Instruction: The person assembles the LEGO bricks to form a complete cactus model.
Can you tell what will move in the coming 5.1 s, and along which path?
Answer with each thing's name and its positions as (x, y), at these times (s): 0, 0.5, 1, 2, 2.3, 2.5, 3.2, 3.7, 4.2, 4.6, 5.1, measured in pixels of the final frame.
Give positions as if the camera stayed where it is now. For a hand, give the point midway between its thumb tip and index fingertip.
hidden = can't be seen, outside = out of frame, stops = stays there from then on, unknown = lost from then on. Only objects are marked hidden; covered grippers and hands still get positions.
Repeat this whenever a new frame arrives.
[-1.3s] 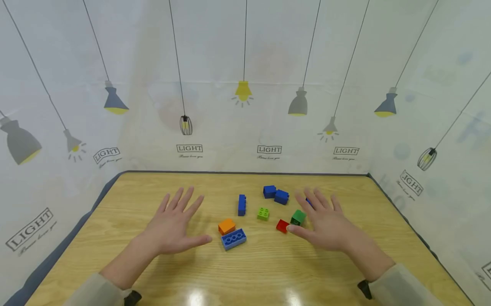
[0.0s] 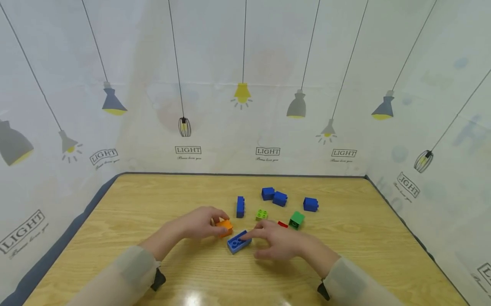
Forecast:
orange square brick: (225, 227) (224, 227) (222, 229) (238, 230) (240, 231) (241, 230) (244, 224) (249, 227) (251, 230) (250, 231) (249, 234)
light blue long brick: (239, 242) (246, 242) (249, 244) (274, 231) (277, 228) (278, 226) (276, 218) (267, 218) (262, 220) stops
left hand: (230, 222) (229, 224) (227, 227) (243, 229) (244, 230) (244, 228) (248, 222) (252, 222) stops
right hand: (248, 243) (253, 242) (247, 243) (266, 229) (268, 228) (267, 225) (266, 212) (261, 215) (257, 219) stops

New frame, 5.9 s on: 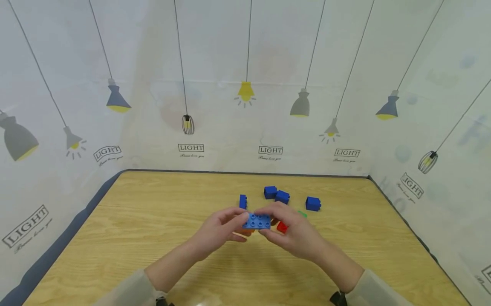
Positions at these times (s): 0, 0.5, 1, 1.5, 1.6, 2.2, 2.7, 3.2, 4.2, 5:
orange square brick: (247, 231) (247, 233) (247, 233) (248, 232) (248, 232) (245, 232) (247, 231) (248, 236) (248, 246) (248, 247)
light blue long brick: (256, 221) (255, 223) (255, 223) (255, 220) (254, 220) (255, 221) (255, 222) (257, 222) (255, 234) (255, 235)
left hand: (251, 213) (252, 214) (252, 215) (252, 213) (252, 214) (253, 214) (251, 213) (253, 217) (252, 229) (250, 230)
right hand: (257, 220) (255, 220) (255, 221) (258, 218) (258, 219) (258, 219) (261, 221) (263, 221) (258, 230) (258, 231)

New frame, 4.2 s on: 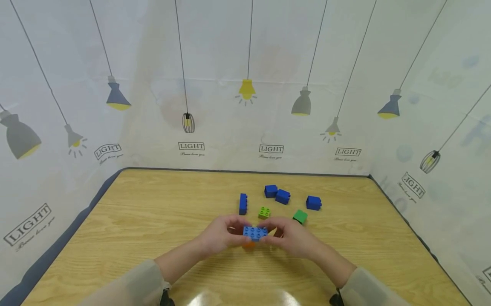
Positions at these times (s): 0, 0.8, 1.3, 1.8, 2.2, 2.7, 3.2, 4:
right hand: (258, 229) (258, 230) (268, 225) (280, 210) (270, 208) (263, 208) stops

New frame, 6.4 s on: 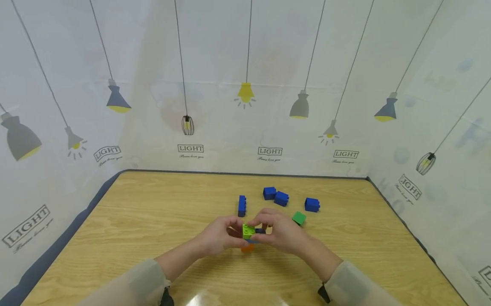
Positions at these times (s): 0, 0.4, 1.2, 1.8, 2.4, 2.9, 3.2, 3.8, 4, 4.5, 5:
right hand: (250, 229) (250, 229) (250, 227) (250, 228) (250, 228) (250, 228) (251, 224) (263, 212) (263, 208) (253, 199) (244, 201)

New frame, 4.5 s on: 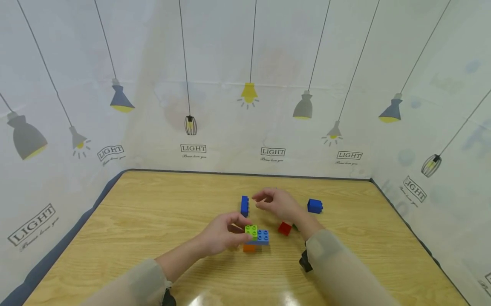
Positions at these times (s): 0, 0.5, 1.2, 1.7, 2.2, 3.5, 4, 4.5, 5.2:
dark blue long brick: (245, 206) (244, 207) (254, 207) (263, 206) (265, 208) (260, 209) (248, 225) (246, 227) (245, 227)
right hand: (255, 199) (247, 202) (252, 205) (262, 201) (265, 202) (266, 207) (256, 221) (253, 223) (253, 226)

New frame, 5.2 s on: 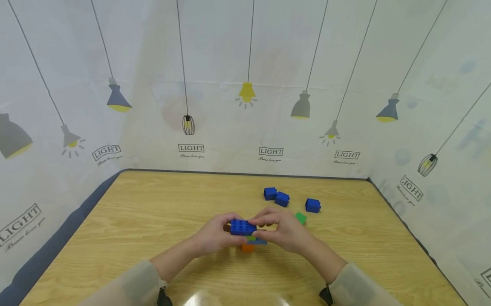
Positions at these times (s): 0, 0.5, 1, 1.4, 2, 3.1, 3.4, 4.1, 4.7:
right hand: (251, 225) (251, 224) (251, 224) (251, 223) (252, 223) (259, 213) (272, 209) (300, 203) (306, 206)

